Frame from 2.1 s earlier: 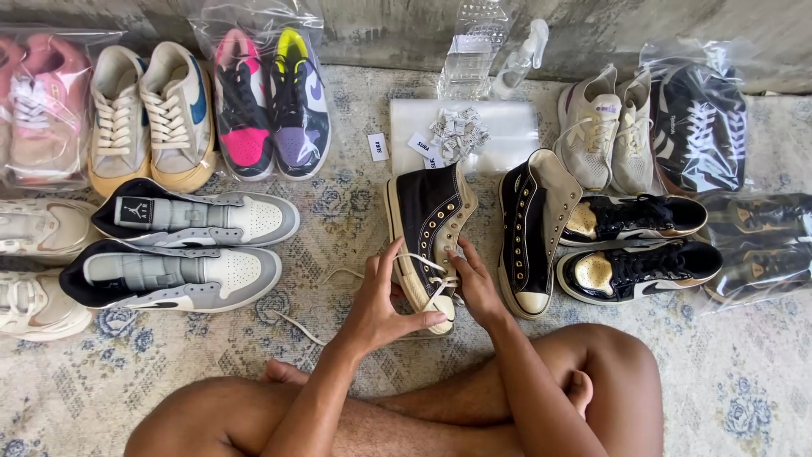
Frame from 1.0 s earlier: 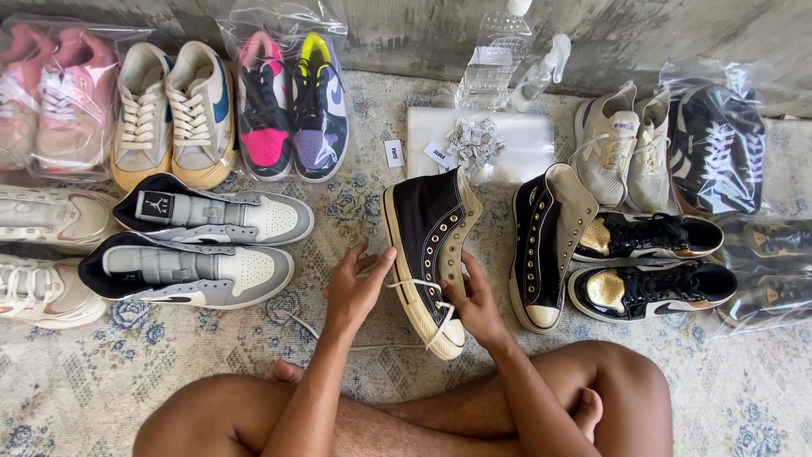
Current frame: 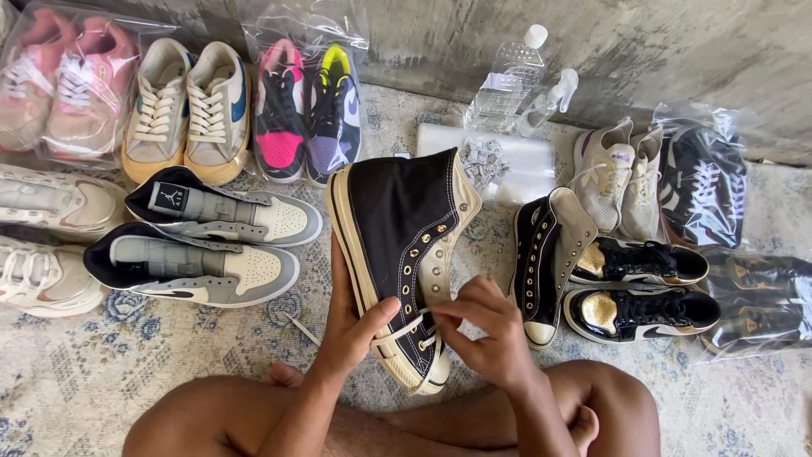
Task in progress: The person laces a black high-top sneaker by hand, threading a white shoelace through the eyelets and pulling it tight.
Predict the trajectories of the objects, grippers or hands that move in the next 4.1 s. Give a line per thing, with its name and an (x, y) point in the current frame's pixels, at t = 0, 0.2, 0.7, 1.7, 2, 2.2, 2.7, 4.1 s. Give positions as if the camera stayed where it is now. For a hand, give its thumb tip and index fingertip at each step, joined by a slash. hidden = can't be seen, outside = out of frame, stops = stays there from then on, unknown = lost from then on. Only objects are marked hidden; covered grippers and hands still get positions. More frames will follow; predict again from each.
black high-top sneaker: (403, 254) (413, 258) (424, 259) (418, 255) (416, 260) (410, 255) (411, 258) (431, 274)
white shoelace: (416, 328) (418, 333) (430, 343) (440, 340) (437, 337) (437, 337) (420, 345) (444, 344)
left hand: (394, 307)/(346, 227) (400, 313)/(351, 231) (411, 294)/(391, 235) (411, 294)/(387, 246) (400, 298)/(371, 241) (396, 296)/(366, 242) (411, 303)/(382, 260) (413, 295)/(393, 248)
right hand: (436, 323)/(429, 307) (447, 325)/(436, 317) (444, 329)/(435, 318) (462, 394)/(453, 367) (487, 297)/(478, 271) (489, 298)/(484, 275) (441, 316)/(445, 314) (480, 291)/(475, 263)

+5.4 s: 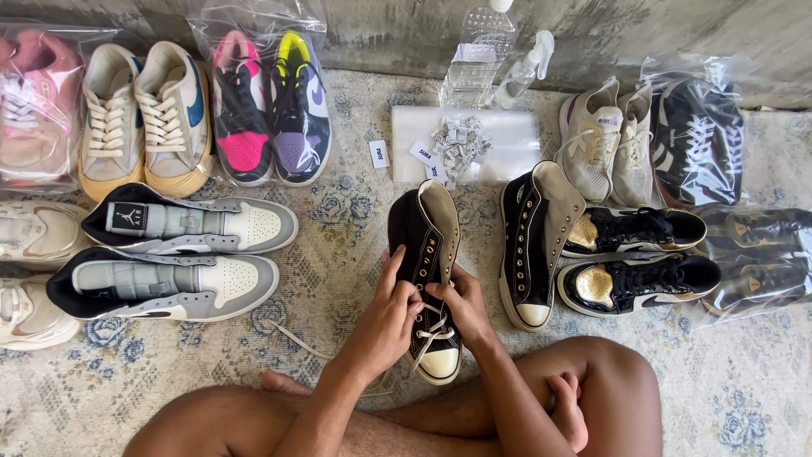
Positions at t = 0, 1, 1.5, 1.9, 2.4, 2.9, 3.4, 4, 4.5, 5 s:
black high-top sneaker: (426, 277) (401, 259) (403, 259) (404, 259) (405, 258) (410, 267) (408, 264) (404, 262) stops
white shoelace: (431, 330) (404, 307) (407, 303) (408, 300) (410, 311) (416, 318) (395, 306) (385, 300) (413, 297) (408, 299)
left hand: (422, 308)/(411, 305) (397, 282)/(389, 278) (400, 306)/(392, 310) (395, 295)/(398, 293) (409, 296)/(418, 286) (410, 317)/(419, 298) (354, 283)/(355, 263) (316, 266)/(321, 251) (407, 297)/(408, 286) (397, 293)/(390, 298)
right hand: (435, 290)/(428, 277) (413, 271)/(417, 242) (414, 272)/(419, 243) (413, 273)/(419, 245) (425, 268)/(430, 253) (434, 297)/(425, 315) (437, 295)/(427, 290) (428, 307)/(420, 303) (420, 284)/(431, 283) (418, 287)/(425, 292)

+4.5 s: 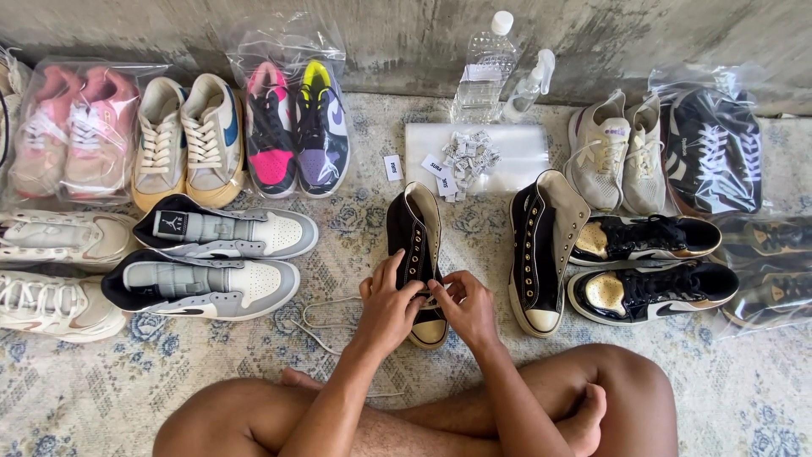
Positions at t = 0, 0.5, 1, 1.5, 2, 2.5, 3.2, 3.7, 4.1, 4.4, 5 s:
left hand: (420, 297)/(421, 288) (412, 296)/(405, 300) (400, 291)/(397, 296) (411, 299)/(410, 297) (394, 302)/(400, 298) (391, 300)/(395, 294) (419, 305)/(422, 300) (417, 305)/(423, 305) (418, 304)/(423, 305) (419, 301)/(418, 299) (416, 295)/(417, 296)
right hand: (432, 285)/(443, 286) (430, 289)/(438, 294) (428, 289)/(437, 296) (439, 306)/(435, 301) (425, 323)/(446, 308) (424, 324)/(444, 310) (427, 321)/(446, 299) stops

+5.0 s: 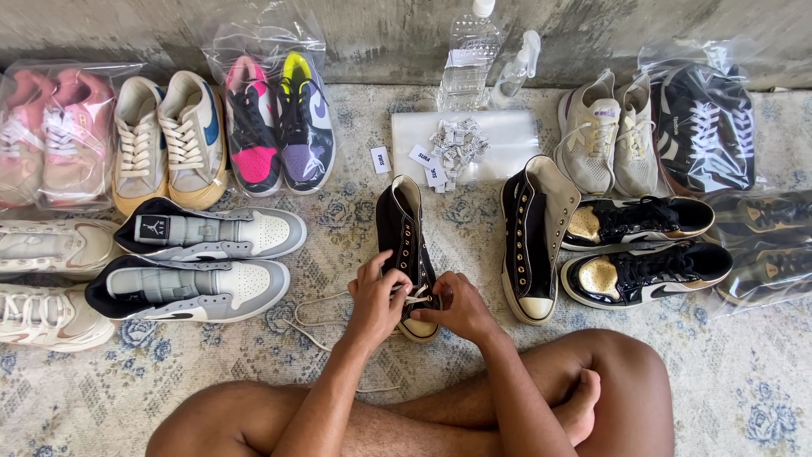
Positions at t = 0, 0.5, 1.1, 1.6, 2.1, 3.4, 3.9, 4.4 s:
white shoelace: (416, 296) (414, 295) (410, 294) (414, 295) (415, 300) (402, 295) (392, 302) (401, 308)
left hand: (407, 289)/(408, 290) (401, 291)/(402, 292) (396, 286)/(387, 291) (404, 288)/(399, 297) (399, 281)/(395, 296) (319, 248)/(334, 232) (253, 257)/(263, 254) (378, 299)/(381, 300)
right hand: (417, 315)/(437, 296) (415, 316)/(436, 295) (415, 316)/(435, 296) (408, 315)/(410, 286) (424, 322)/(425, 309) (462, 344)/(469, 336) (477, 347)/(473, 337) (469, 307)/(457, 290)

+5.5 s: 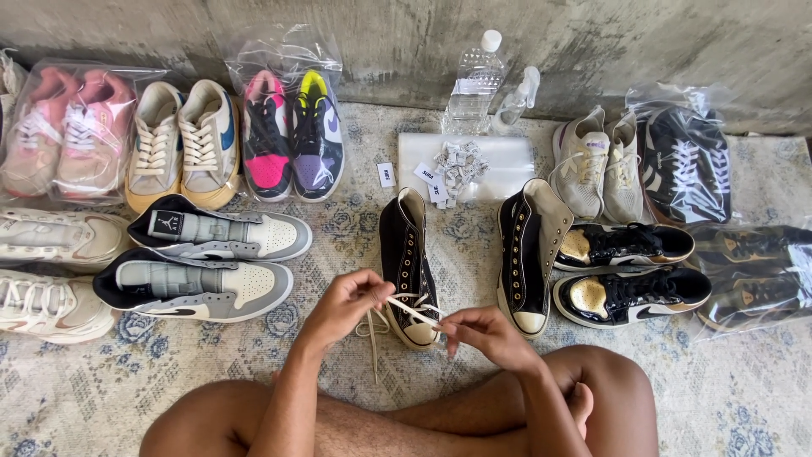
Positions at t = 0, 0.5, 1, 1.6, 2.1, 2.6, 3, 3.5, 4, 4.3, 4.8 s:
white shoelace: (409, 308) (400, 298) (391, 312) (385, 309) (387, 308) (391, 311) (423, 311) (414, 304) (408, 305) (417, 309) (418, 307)
left hand: (388, 288)/(387, 298) (277, 252)/(287, 253) (276, 252)/(290, 260) (297, 252)/(298, 252) (297, 250)/(297, 243) (360, 269)/(361, 250) (416, 325)/(442, 292) (388, 292)/(404, 274) (378, 286)/(387, 279) (406, 323)/(413, 313) (409, 313)/(413, 308)
right hand: (448, 329)/(439, 333) (481, 326)/(482, 346) (457, 323)/(455, 319) (427, 307)/(431, 309) (433, 312)/(439, 321) (425, 319)/(431, 307) (408, 335)/(411, 335) (427, 324)/(427, 335) (442, 315)/(442, 312) (431, 315)/(433, 314) (432, 314)/(437, 319)

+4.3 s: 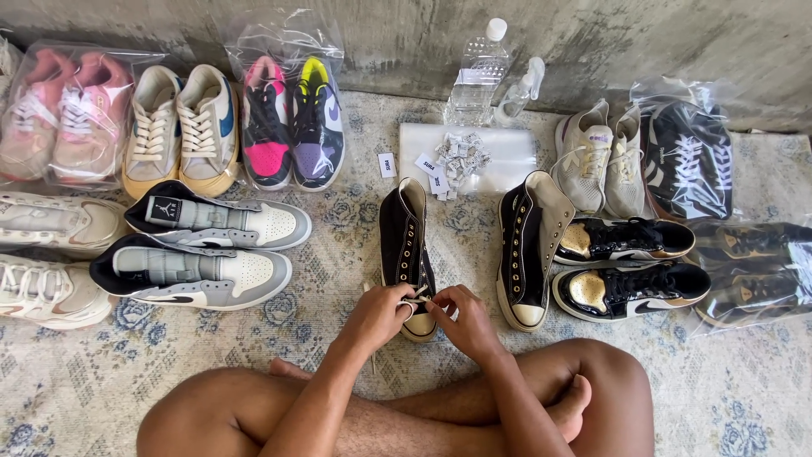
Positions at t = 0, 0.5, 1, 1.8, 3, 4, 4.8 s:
white shoelace: (417, 298) (419, 296) (418, 294) (415, 295) (414, 295) (436, 266) (442, 252)
left hand: (406, 312)/(413, 302) (409, 302)/(414, 297) (408, 295)/(418, 288) (401, 290)/(399, 291) (397, 302)/(390, 311) (373, 249)/(385, 263) (359, 175)/(373, 175)
right hand: (432, 304)/(434, 303) (433, 303)/(437, 309) (427, 302)/(430, 304) (435, 309)/(435, 311) (435, 283)/(439, 302) (475, 271)/(465, 281) (482, 270)/(470, 310)

